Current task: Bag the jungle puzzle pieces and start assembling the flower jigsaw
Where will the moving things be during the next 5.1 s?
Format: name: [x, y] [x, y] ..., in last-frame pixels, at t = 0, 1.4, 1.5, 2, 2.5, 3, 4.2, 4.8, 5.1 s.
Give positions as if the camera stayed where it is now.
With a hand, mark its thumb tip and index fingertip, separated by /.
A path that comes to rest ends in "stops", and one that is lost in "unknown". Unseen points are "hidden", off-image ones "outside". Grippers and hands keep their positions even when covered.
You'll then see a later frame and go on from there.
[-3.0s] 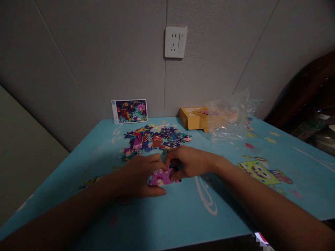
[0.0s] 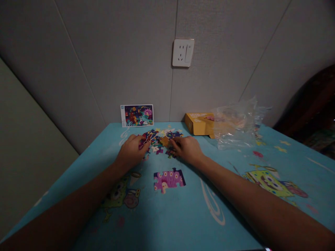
left hand: [149, 142]/[145, 139] [156, 157]/[152, 138] [156, 157]/[154, 139] [156, 160]/[158, 141] [157, 163]/[163, 149] [158, 154]/[159, 141] [160, 155]/[159, 137] [162, 161]/[154, 142] [163, 165]/[155, 144]
right hand: [171, 141]/[173, 145] [174, 146]/[176, 134] [173, 148]/[174, 133] [173, 148]/[173, 135] [169, 153]/[166, 140] [166, 152]/[163, 142] [168, 154]/[163, 140] [168, 157]/[160, 141] [167, 160]/[160, 142]

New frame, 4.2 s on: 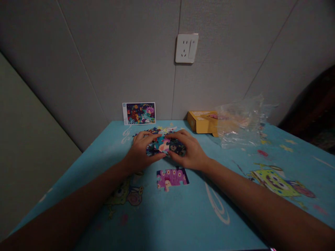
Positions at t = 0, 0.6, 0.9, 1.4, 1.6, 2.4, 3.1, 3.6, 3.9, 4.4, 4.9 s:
teal and peach puzzle piece: [163, 145] [161, 147] [162, 149] [163, 151] [163, 152] [165, 159] [166, 161] [162, 164] [162, 169] [166, 165] [166, 164]
left hand: [163, 153]/[161, 135] [165, 159]/[157, 140] [166, 163]/[158, 142] [166, 166]/[163, 140] [164, 165]/[162, 143] [171, 176]/[161, 152] [166, 161]/[158, 163] [161, 171]/[164, 158] [163, 179]/[160, 167] [160, 178]/[167, 160] [160, 177]/[167, 159]
right hand: [171, 152]/[165, 138] [171, 155]/[163, 139] [170, 158]/[162, 140] [169, 159]/[162, 140] [170, 161]/[162, 141] [174, 162]/[161, 148] [175, 169]/[171, 170] [170, 162]/[176, 167] [170, 167]/[177, 171] [172, 159]/[179, 166] [172, 158]/[178, 165]

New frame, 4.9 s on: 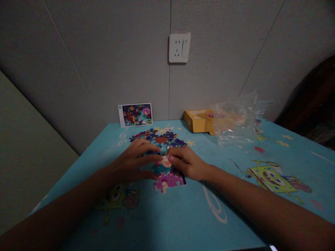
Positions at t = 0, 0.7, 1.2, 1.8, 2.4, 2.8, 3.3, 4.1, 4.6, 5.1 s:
teal and peach puzzle piece: [162, 165] [163, 165] [162, 170] [163, 170] [172, 172] [172, 180] [173, 188] [174, 194] [169, 203] [164, 204]
left hand: [156, 179]/[163, 160] [157, 180]/[162, 159] [157, 184]/[162, 163] [158, 182]/[164, 161] [159, 197]/[163, 173] [159, 194]/[161, 180] [159, 193]/[164, 182] [160, 192]/[166, 180] [158, 195]/[164, 181] [160, 194]/[164, 185]
right hand: [168, 159]/[174, 166] [168, 159]/[175, 165] [168, 166]/[178, 168] [162, 163]/[172, 168] [174, 168]/[180, 170] [172, 175]/[176, 177] [172, 173]/[186, 176] [177, 186]/[173, 182] [163, 200]/[168, 185] [171, 193]/[179, 183]

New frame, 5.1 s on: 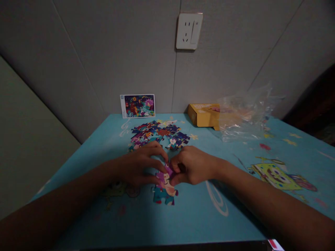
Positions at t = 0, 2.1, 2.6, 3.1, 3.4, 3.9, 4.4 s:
left hand: [162, 184]/[167, 176] [162, 184]/[161, 183] [161, 185]/[162, 183] [160, 177]/[161, 178] [136, 125]/[137, 128] [145, 137]/[137, 138] [152, 144]/[150, 138]

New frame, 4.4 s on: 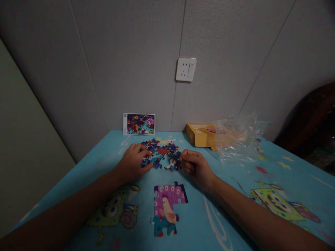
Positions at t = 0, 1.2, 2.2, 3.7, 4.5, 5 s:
light blue and teal puzzle piece: hidden [165, 174] [163, 174] [164, 177] [163, 166] [168, 165]
left hand: [151, 164]/[150, 156] [161, 183]/[165, 165] [159, 176]/[160, 167] [162, 184]/[165, 169] [159, 171]/[155, 162] [160, 174]/[154, 160]
right hand: [181, 156]/[184, 161] [167, 172]/[171, 176] [164, 172]/[169, 177] [164, 179]/[174, 189] [165, 171]/[174, 181] [171, 164]/[176, 171]

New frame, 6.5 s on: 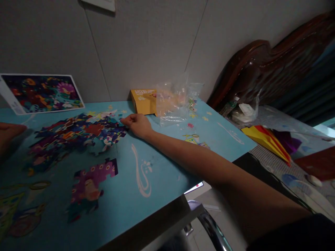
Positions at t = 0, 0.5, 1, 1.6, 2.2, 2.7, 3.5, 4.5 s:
light blue and teal puzzle piece: [118, 119] [118, 117] [124, 116] [123, 121] [119, 120] [74, 144] [117, 126] [104, 124]
right hand: [121, 120]/[126, 126] [120, 115]/[125, 127] [126, 117]/[130, 123] [125, 117]/[131, 125] [120, 118]/[126, 125] [78, 151]/[93, 154] [107, 134]/[114, 124] [95, 130]/[105, 129]

